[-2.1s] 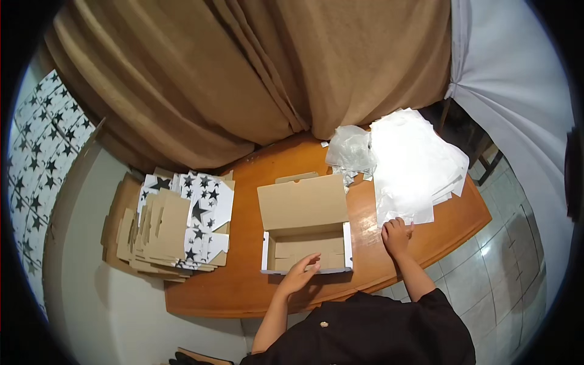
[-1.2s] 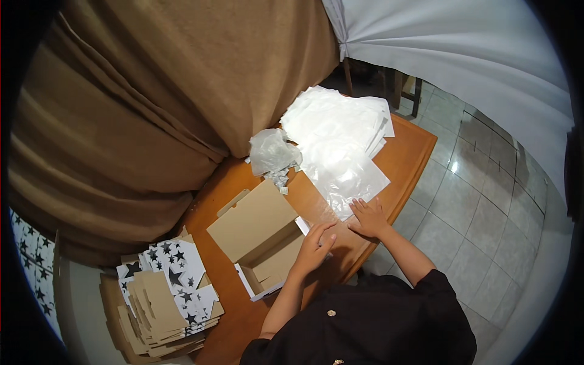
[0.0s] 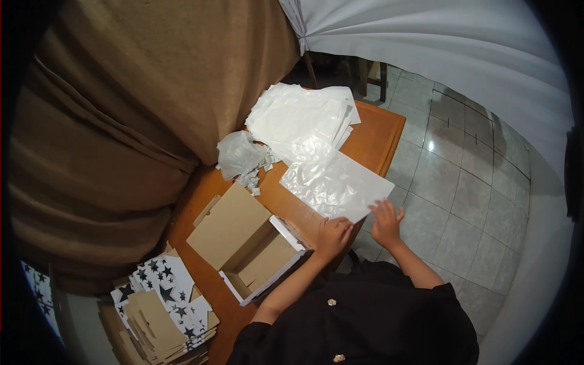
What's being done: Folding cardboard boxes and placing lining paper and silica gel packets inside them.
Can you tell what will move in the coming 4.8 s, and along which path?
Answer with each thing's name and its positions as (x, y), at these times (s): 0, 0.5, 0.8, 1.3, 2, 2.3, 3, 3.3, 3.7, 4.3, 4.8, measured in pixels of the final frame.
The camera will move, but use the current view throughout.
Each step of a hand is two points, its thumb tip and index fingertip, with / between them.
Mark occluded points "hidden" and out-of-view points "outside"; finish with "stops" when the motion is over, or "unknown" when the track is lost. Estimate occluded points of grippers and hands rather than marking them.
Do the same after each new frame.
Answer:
white lining paper sheet: (336, 184) (302, 200) (210, 215) (208, 244) (253, 247) (256, 248) (271, 258) (270, 255) (273, 259) (268, 260) (261, 258)
left hand: (351, 231)/(350, 227) (233, 236)/(230, 234) (145, 257)/(143, 252) (140, 231)/(143, 232) (267, 250)/(267, 233) (282, 260)/(285, 243) (286, 258)/(292, 247) (271, 264)/(275, 261) (274, 275)/(275, 264) (272, 281)/(270, 272) (267, 284)/(268, 284)
right hand: (377, 223)/(370, 207) (342, 211)/(335, 191) (282, 213)/(277, 209) (258, 237)/(264, 233) (285, 236)/(292, 236) (288, 234)/(292, 232) (290, 197)/(289, 194) (278, 180)/(276, 176) (264, 184)/(261, 177) (268, 177)/(270, 175) (310, 195)/(311, 198)

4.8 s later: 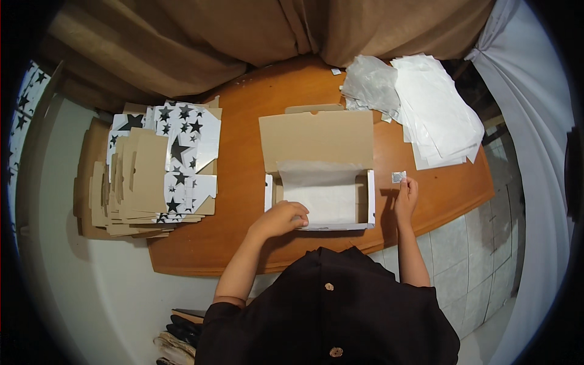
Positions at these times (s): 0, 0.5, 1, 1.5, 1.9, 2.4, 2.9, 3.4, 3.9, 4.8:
star-patterned cardboard shoe box: (318, 171) (319, 176) (317, 175) (313, 189) (313, 189) (313, 189) (313, 189) (313, 189) (311, 193) (317, 207)
white lining paper sheet: (319, 194) (322, 196) (323, 192) (324, 196) (328, 203) (326, 206) (314, 210) (326, 211) (318, 218) (323, 204)
small silica gel packet: (399, 177) (402, 194) (386, 194) (385, 195) (385, 194) (336, 215) (332, 220) (336, 245) (318, 217) hidden
left hand: (306, 224)/(304, 223) (315, 234)/(317, 229) (316, 218)/(316, 221) (316, 231)/(320, 232) (318, 220)/(318, 219) (316, 202)/(314, 202) (303, 192)/(306, 172) (302, 223)/(308, 218) (295, 224)/(297, 214) (300, 229)/(297, 222)
right hand: (405, 180)/(402, 182) (408, 197)/(404, 198) (393, 197)/(389, 198) (392, 198)/(388, 200) (391, 198)/(387, 199) (339, 224)/(339, 221) (336, 220)/(338, 217) (348, 242)/(348, 242) (335, 204)/(336, 191) (354, 190)/(384, 160)

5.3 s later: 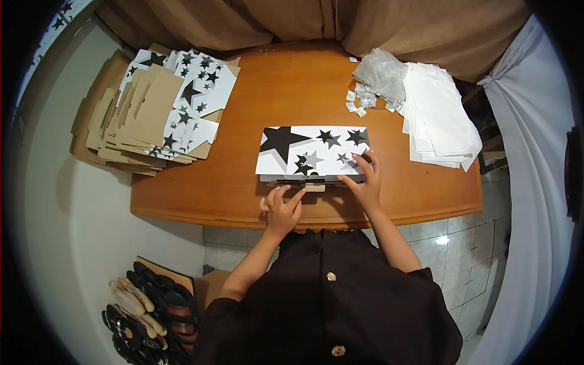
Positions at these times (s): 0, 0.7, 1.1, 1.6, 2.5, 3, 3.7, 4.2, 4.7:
star-patterned cardboard shoe box: (313, 153) (314, 150) (316, 149) (315, 147) (315, 147) (312, 146) (289, 180) (178, 341) hidden
left hand: (299, 203)/(303, 192) (289, 174)/(281, 156) (290, 173)/(283, 158) (291, 174)/(287, 161) (292, 174)/(287, 161) (286, 174)/(284, 161) (312, 212)/(290, 204) (236, 349)/(201, 338) unknown
right hand: (340, 177)/(356, 157) (342, 179)/(352, 165) (342, 179)/(350, 165) (347, 176)/(346, 166) (319, 180)/(316, 173) (333, 158)/(334, 147) (334, 182)/(333, 176) (264, 334)/(230, 313) unknown

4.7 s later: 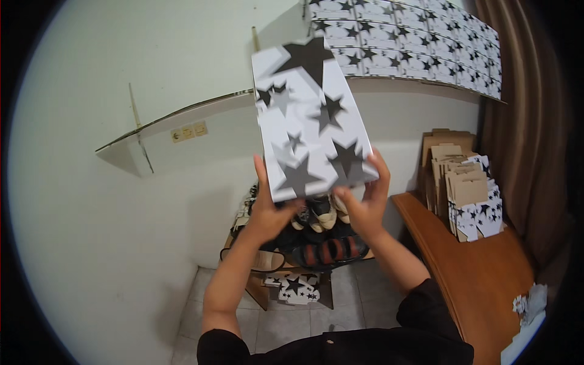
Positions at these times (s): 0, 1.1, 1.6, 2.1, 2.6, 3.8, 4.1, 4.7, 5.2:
star-patterned cardboard shoe box: (312, 120) (289, 37) (293, 38) (293, 38) (293, 38) hidden hidden hidden hidden
star-patterned cardboard shoe box: (474, 199) (474, 199) (474, 199) (474, 199) (474, 199) (474, 199) (476, 206) (493, 206) (494, 234)
left hand: (304, 203)/(250, 159) (289, 56)/(277, 45) (285, 80)/(273, 61) (282, 163)/(283, 150) (376, 181)/(380, 171) (450, 251)/(459, 245) (455, 248)/(459, 248) (469, 187)/(470, 192) (471, 211)/(472, 218)
right hand: (334, 191)/(365, 156) (299, 57)/(309, 44) (321, 79)/(325, 63) (395, 187)/(403, 174) (475, 231)/(485, 223) (450, 267)/(458, 262) (448, 272)/(456, 267) (494, 277)/(490, 284) (503, 303)/(497, 298)

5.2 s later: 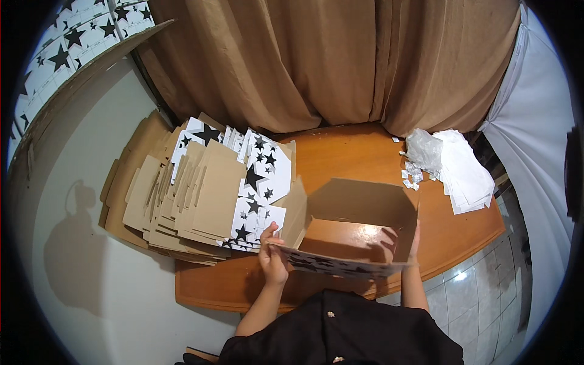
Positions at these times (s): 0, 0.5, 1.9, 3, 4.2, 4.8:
star-patterned cardboard shoe box: (347, 233) (339, 229) (361, 249) (382, 246) (408, 229) (404, 229)
left hand: (270, 244)/(281, 245) (274, 228)/(289, 225) (298, 254)/(309, 255) (321, 223)/(331, 218) (368, 246)/(366, 233) (353, 237)/(351, 215)
right hand: (419, 222)/(397, 218) (382, 223)/(372, 219) (424, 208)/(413, 214) (409, 223)/(406, 230) (431, 221)/(428, 205) (423, 223)/(421, 208)

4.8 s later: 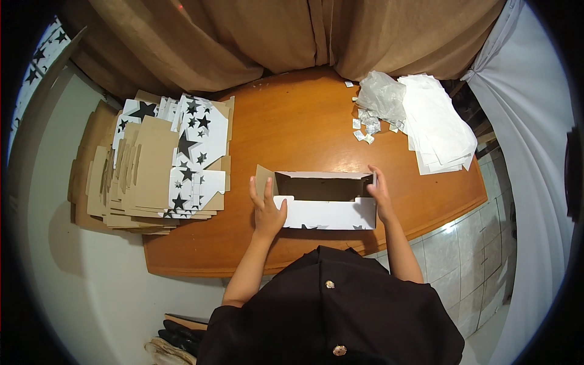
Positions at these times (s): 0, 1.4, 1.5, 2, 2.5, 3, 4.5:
star-patterned cardboard shoe box: (322, 201) (324, 197) (324, 198) (324, 197) (322, 171) (323, 184) (324, 184)
left hand: (284, 200)/(270, 178) (295, 201)/(275, 179) (290, 196)/(264, 175) (293, 190)/(265, 173) (282, 207)/(263, 178) (295, 211)/(297, 206) (323, 226)/(322, 205)
right hand: (368, 188)/(370, 167) (357, 189)/(368, 167) (356, 188)/(365, 171) (365, 174)/(373, 170) (394, 178)/(387, 177) (361, 201)/(361, 195) (359, 209)/(355, 203)

